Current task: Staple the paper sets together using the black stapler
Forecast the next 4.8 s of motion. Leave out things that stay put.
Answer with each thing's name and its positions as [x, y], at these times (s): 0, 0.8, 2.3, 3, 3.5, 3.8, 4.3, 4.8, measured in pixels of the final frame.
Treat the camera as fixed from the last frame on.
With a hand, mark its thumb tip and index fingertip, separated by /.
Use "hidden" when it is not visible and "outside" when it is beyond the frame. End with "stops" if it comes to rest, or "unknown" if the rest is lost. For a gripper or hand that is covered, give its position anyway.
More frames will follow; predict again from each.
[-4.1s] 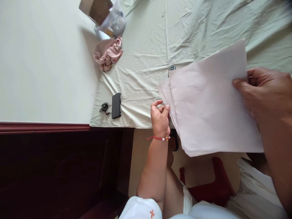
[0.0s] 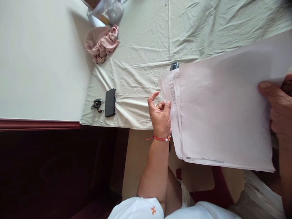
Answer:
stack of white paper sheets: [224, 109] [222, 107] [219, 109] [221, 109] [217, 114] [212, 116] [210, 119] [207, 95]
left hand: [172, 100]/[163, 94] [175, 99]/[173, 100] [175, 98]/[170, 97] [178, 100]/[178, 98] [173, 97]/[177, 101] [181, 102]/[180, 100] [181, 101]/[182, 100] [169, 97]/[167, 92]
right hand: [256, 85]/[261, 84] [257, 84]/[265, 81] [256, 87]/[259, 83] [261, 83]/[262, 83] [250, 89]/[252, 86] [242, 91]/[242, 90] [240, 94]/[240, 91] [241, 102]/[230, 91]

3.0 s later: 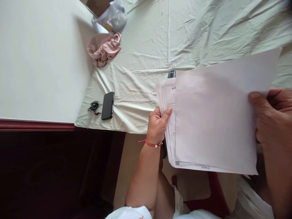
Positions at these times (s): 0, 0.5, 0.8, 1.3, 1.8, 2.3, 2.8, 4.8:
stack of white paper sheets: [214, 117] [210, 121] [205, 123] [203, 125] [200, 103] [183, 92] [212, 65] [221, 75]
left hand: [173, 106]/[173, 105] [169, 104]/[173, 107] [176, 108]/[176, 106] [176, 107]/[178, 107] [165, 104]/[164, 98] [146, 98]/[153, 97] [150, 103]/[137, 96] [171, 110]/[166, 101]
right hand: [249, 94]/[251, 94] [239, 99]/[241, 97] [232, 100]/[233, 99] [230, 103]/[231, 100] [231, 111]/[222, 100] [247, 117]/[222, 96] [258, 105]/[276, 96] [240, 112]/[242, 95]

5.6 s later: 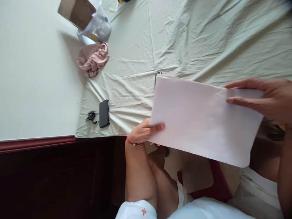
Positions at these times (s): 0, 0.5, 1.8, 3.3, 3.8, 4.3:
stack of white paper sheets: [203, 119] [208, 127] [213, 121] hidden hidden [196, 94]
black stapler: [157, 77] [157, 77] [157, 77] [160, 85] [162, 86] hidden
left hand: [167, 127]/[164, 135] [171, 130]/[167, 138] [157, 102]/[158, 104] [161, 107]/[168, 90] [172, 103]/[164, 87] [153, 97]/[163, 98]
right hand: [231, 97]/[232, 83] [221, 110]/[218, 106] [224, 107]/[220, 109] unknown

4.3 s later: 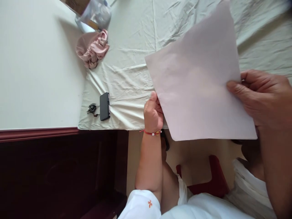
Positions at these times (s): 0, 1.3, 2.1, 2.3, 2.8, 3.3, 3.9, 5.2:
stack of white paper sheets: [201, 88] [193, 96] [198, 91] stops
left hand: [153, 89]/[164, 91] [162, 99]/[161, 102] [160, 99]/[159, 101] [160, 100]/[152, 96] [160, 103]/[148, 101] [158, 100]/[157, 99] [164, 100]/[159, 104] [159, 98]/[160, 100]

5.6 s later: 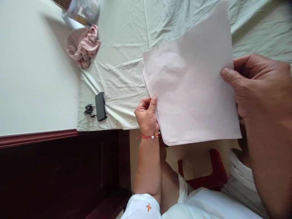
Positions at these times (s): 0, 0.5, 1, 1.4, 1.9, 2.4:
left hand: [157, 96]/[153, 99] [156, 96]/[151, 97] [155, 98]/[145, 96] [154, 98]/[151, 96] [157, 96]/[154, 97] [157, 95]/[152, 98]
right hand: [221, 71]/[221, 66] [223, 67]/[227, 60] [222, 68]/[224, 63] [221, 70]/[221, 64] [221, 70]/[222, 65] [230, 66]/[231, 60]

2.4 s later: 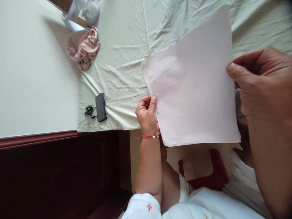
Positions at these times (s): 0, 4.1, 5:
stack of white paper sheets: [194, 89] [197, 95] [192, 97]
left hand: [157, 96]/[152, 98] [156, 95]/[159, 100] [156, 98]/[160, 99]
right hand: [228, 66]/[229, 60] [223, 58]/[227, 54] unknown

